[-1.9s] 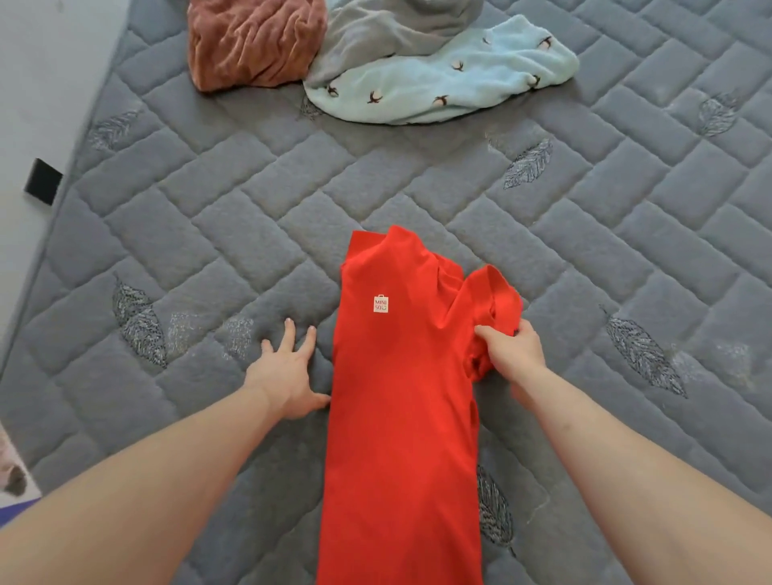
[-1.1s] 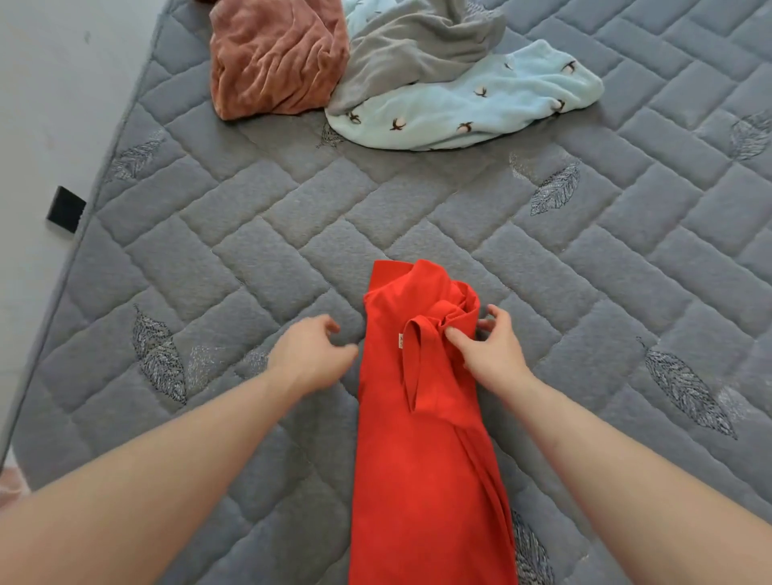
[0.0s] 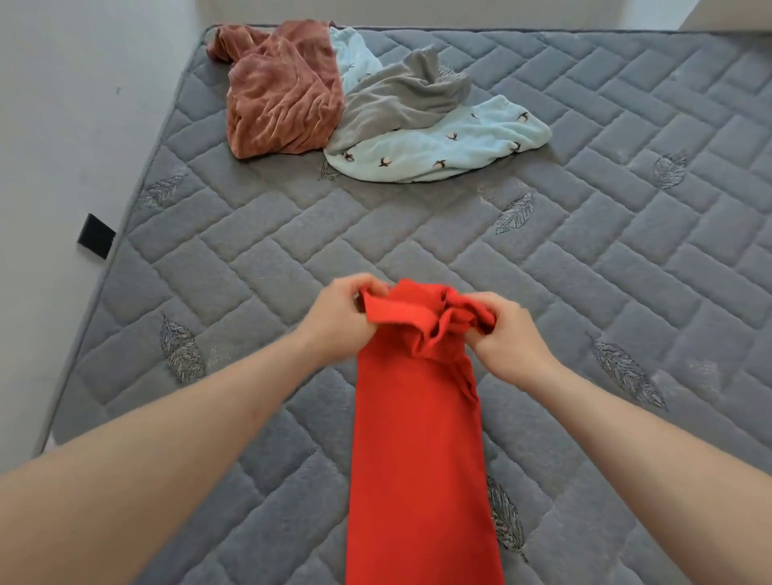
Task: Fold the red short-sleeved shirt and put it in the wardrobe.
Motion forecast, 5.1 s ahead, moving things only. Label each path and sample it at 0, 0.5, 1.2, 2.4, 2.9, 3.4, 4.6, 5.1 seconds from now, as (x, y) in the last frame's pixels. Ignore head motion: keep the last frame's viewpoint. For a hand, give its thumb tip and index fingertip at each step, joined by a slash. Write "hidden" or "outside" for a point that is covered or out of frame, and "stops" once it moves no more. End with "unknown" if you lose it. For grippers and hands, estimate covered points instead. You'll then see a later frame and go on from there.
red short-sleeved shirt: (419, 440) (421, 474) (422, 465) (426, 535) (430, 534) outside hidden hidden
left hand: (387, 318)/(390, 303) (361, 485)/(392, 461) (386, 386)/(380, 340) outside/(393, 583) (392, 503)/(344, 493) outside/(377, 545) unknown
right hand: (462, 331)/(449, 310) (470, 491)/(442, 450) (435, 391)/(463, 339) outside/(460, 559) (462, 536)/(501, 491) outside/(537, 559) unknown

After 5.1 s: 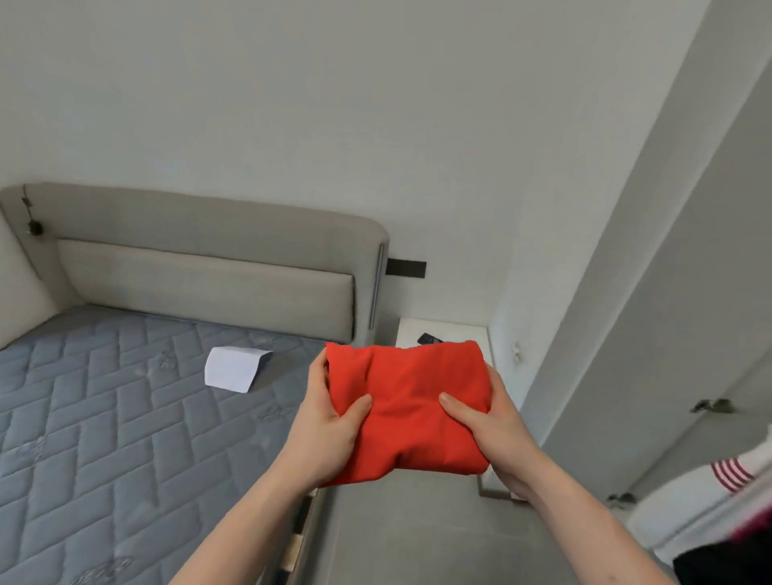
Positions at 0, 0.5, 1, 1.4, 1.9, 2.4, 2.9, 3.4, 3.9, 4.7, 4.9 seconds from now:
red short-sleeved shirt: (407, 408) (571, 330) (706, 257) outside outside outside outside outside outside stops
left hand: (368, 393)/(340, 343) (532, 307)/(520, 264) (673, 230)/(682, 191) outside outside outside outside outside outside outside outside
right hand: (442, 394)/(467, 354) (605, 328)/(635, 308) (761, 259)/outside outside outside unknown

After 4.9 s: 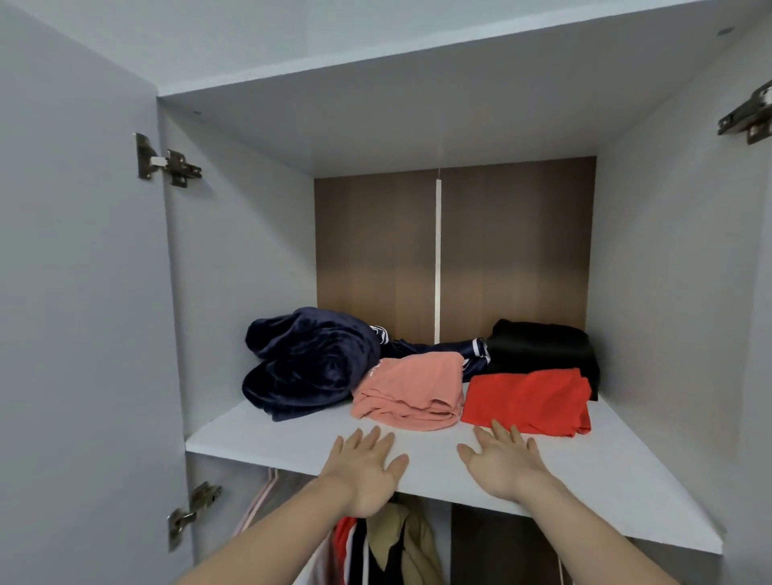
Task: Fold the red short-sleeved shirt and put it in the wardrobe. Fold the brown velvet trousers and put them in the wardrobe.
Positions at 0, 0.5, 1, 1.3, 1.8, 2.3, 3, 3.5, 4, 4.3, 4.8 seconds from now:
left hand: (403, 453)/(388, 423) outside unknown
right hand: (463, 441)/(477, 420) outside unknown

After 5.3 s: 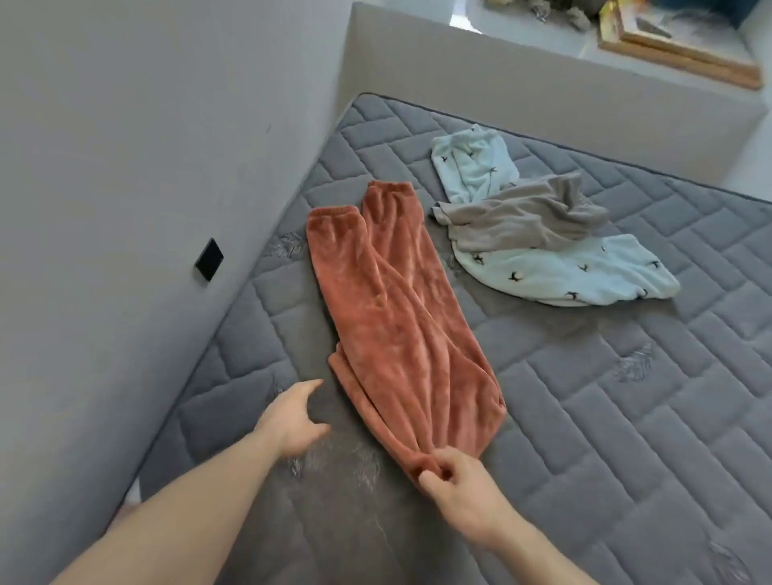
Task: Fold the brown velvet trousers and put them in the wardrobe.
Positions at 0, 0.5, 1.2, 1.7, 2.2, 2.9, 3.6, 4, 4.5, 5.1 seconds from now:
brown velvet trousers: (404, 332) outside outside hidden outside outside hidden hidden (597, 557) outside
left hand: (334, 428)/(318, 375) outside unknown

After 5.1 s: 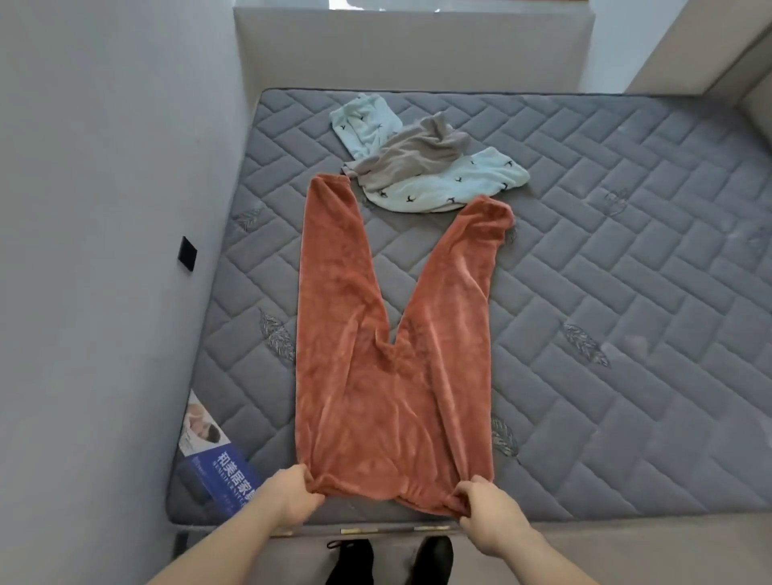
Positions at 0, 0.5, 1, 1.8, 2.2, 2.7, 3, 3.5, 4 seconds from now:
brown velvet trousers: (396, 368) (389, 364) (389, 364) (413, 364) (434, 358) (434, 352) (435, 346) (436, 327) (437, 319)
left hand: (329, 490)/(314, 481) (324, 502)/(316, 500) (321, 479)/(302, 470) (384, 456)/(382, 413) (459, 469)/(467, 427) (462, 502)/(471, 472) (420, 412)/(429, 404) (371, 315)/(356, 302) (382, 315)/(357, 292)
right hand: (463, 513)/(453, 497) (418, 472)/(415, 442) (389, 448)/(391, 412) (461, 464)/(466, 465) (477, 466)/(476, 470) (482, 429)/(480, 442) (454, 380)/(458, 379) (448, 345)/(451, 345) (445, 328)/(446, 322)

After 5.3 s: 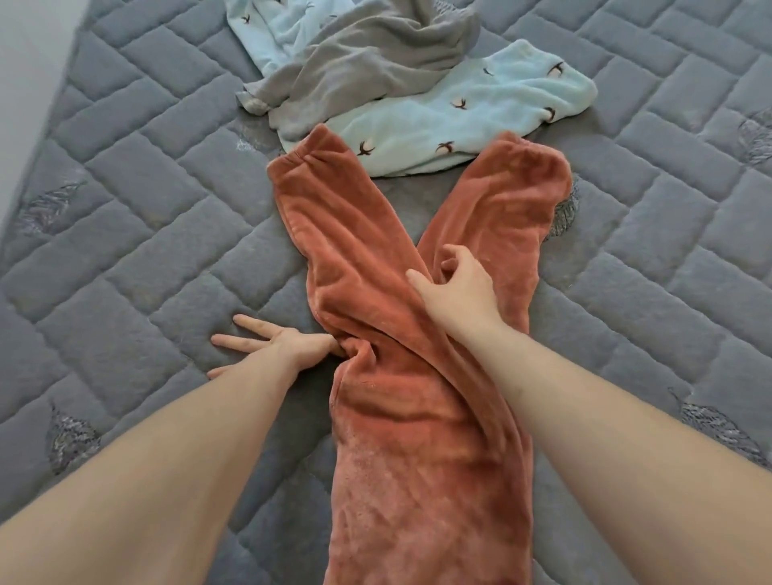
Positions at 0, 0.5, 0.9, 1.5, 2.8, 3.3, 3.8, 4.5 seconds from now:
brown velvet trousers: (422, 368) (430, 336) (424, 327) (451, 338) (444, 352) (437, 473) (434, 576) (439, 570)
left hand: (358, 341)/(235, 321) (361, 339)/(238, 322) (356, 339)/(237, 318) (377, 332)/(252, 327) unknown
right hand: (410, 269)/(442, 249) (415, 217)/(421, 213) (395, 194)/(389, 194) (512, 174)/(518, 196) (516, 183)/(526, 171) (516, 349)/(506, 342) outside/(444, 580) outside/(454, 548)

